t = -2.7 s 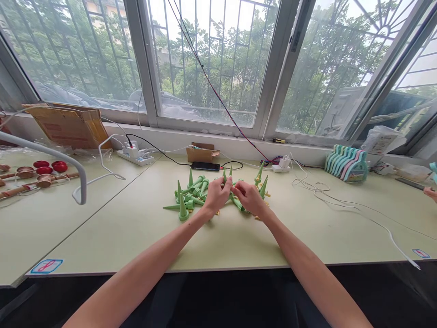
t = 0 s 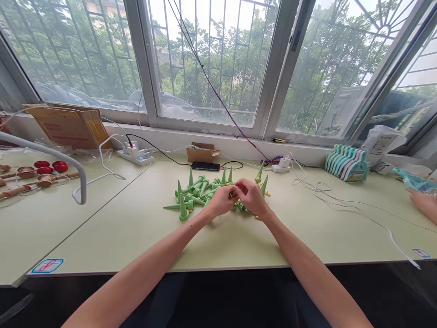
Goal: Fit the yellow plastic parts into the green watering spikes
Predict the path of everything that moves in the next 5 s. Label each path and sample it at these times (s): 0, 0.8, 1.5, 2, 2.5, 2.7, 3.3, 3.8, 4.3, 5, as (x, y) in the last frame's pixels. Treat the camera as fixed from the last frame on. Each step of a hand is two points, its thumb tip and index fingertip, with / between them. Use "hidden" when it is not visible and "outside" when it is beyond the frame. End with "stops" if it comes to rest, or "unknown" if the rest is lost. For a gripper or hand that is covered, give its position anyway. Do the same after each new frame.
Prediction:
green watering spike: (234, 194) (235, 190) (237, 184) (237, 184) (238, 184) (238, 184) (238, 183) (238, 183) (237, 185) (235, 186)
left hand: (237, 198)/(235, 202) (231, 183)/(231, 183) (232, 184)/(233, 185) (233, 185)/(234, 185) (233, 186)/(234, 187) (233, 187)/(235, 187) (234, 186)/(235, 187) (234, 186)/(235, 187) (233, 194)/(233, 192) (229, 199)/(232, 197)
right hand: (234, 187)/(235, 190) (243, 179)/(242, 184) (249, 177)/(244, 179) (249, 179)/(247, 185) (250, 179)/(248, 186) (251, 178)/(248, 184) (252, 176)/(249, 180) (251, 178)/(250, 172) (245, 183)/(241, 183) (242, 187)/(240, 190)

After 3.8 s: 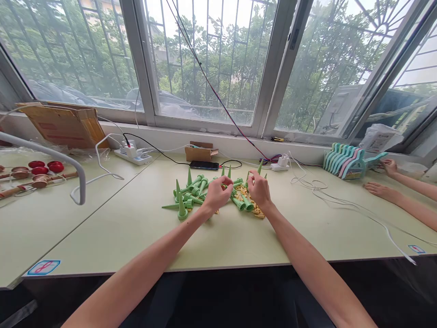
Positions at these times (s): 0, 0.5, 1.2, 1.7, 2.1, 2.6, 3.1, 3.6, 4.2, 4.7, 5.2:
green watering spike: (237, 182) (236, 184) (234, 185) (234, 186) (235, 183) (230, 185) (224, 179) (226, 181) stops
left hand: (233, 185)/(234, 186) (231, 193)/(232, 191) (228, 198)/(231, 196) (232, 189)/(232, 187) (233, 185)/(231, 186) (232, 183)/(233, 186) (230, 178)/(228, 185) (233, 182)/(230, 188) stops
right hand: (250, 176)/(248, 171) (244, 182)/(240, 182) (241, 186)/(239, 189) (240, 188)/(236, 181) (237, 188)/(236, 182) (231, 191)/(232, 188) (232, 184)/(234, 175) (231, 181)/(235, 176) (232, 182)/(236, 175) (233, 184)/(235, 179) (235, 184)/(238, 180)

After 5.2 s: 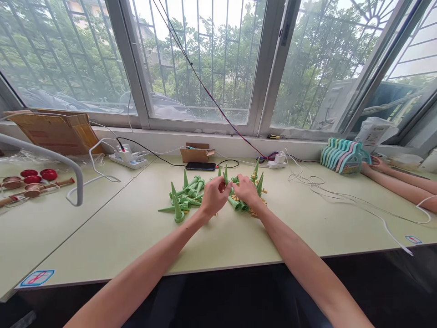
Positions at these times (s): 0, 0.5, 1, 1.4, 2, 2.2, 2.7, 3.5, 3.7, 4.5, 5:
green watering spike: (223, 183) (224, 183) (223, 182) (225, 185) (240, 198) (242, 204) (227, 179) (227, 183) (222, 179) (218, 179) (218, 180)
left hand: (232, 183)/(226, 190) (232, 182)/(225, 190) (230, 182)/(225, 189) (230, 184)/(227, 191) (241, 199)/(239, 202) (244, 205)/(241, 209) (232, 185)/(225, 193) (234, 185)/(230, 195) (229, 181)/(227, 189) (226, 179)/(224, 187) (225, 179)/(223, 188)
right hand: (233, 183)/(236, 179) (234, 184)/(237, 176) (235, 188)/(232, 186) (234, 191)/(230, 187) (235, 194)/(230, 190) (235, 192)/(228, 185) (236, 181)/(224, 180) (235, 180)/(234, 183) (234, 179)/(234, 182) (234, 180)/(232, 183) (233, 181)/(232, 186)

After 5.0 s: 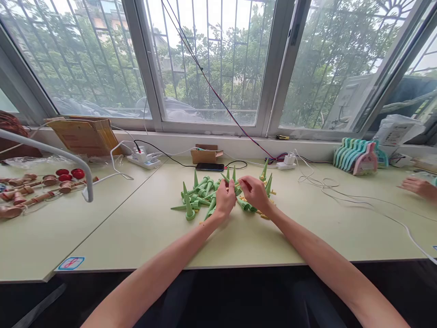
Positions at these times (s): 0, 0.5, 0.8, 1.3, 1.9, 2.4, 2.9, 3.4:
right hand: (241, 181)/(240, 186) (240, 183)/(240, 189) (239, 182)/(241, 190) (239, 183)/(242, 192) (239, 183)/(240, 188) (238, 185)/(235, 187) (237, 185)/(237, 191) (237, 185)/(245, 193)

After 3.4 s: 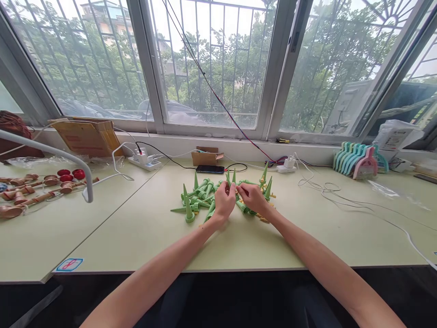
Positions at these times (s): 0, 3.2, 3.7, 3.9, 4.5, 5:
green watering spike: (228, 182) (239, 190) (239, 191) (239, 192) (237, 188) (237, 188)
right hand: (237, 188)/(245, 196) (244, 181)/(249, 191) stops

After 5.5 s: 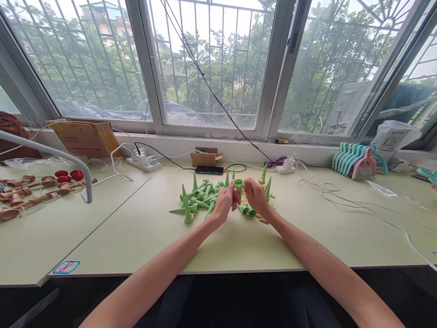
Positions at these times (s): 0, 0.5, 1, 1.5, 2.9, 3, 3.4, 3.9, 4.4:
green watering spike: (238, 187) (240, 186) (241, 186) (243, 186) (238, 181) (239, 181) (239, 181) (239, 182) (233, 179)
left hand: (234, 180)/(238, 203) (236, 180)/(243, 202) (237, 181)/(244, 201) (239, 183)/(244, 199) (245, 187)/(242, 189) (245, 187)/(242, 189) (245, 189)/(245, 187) (246, 190)/(244, 187) (240, 184)/(237, 182)

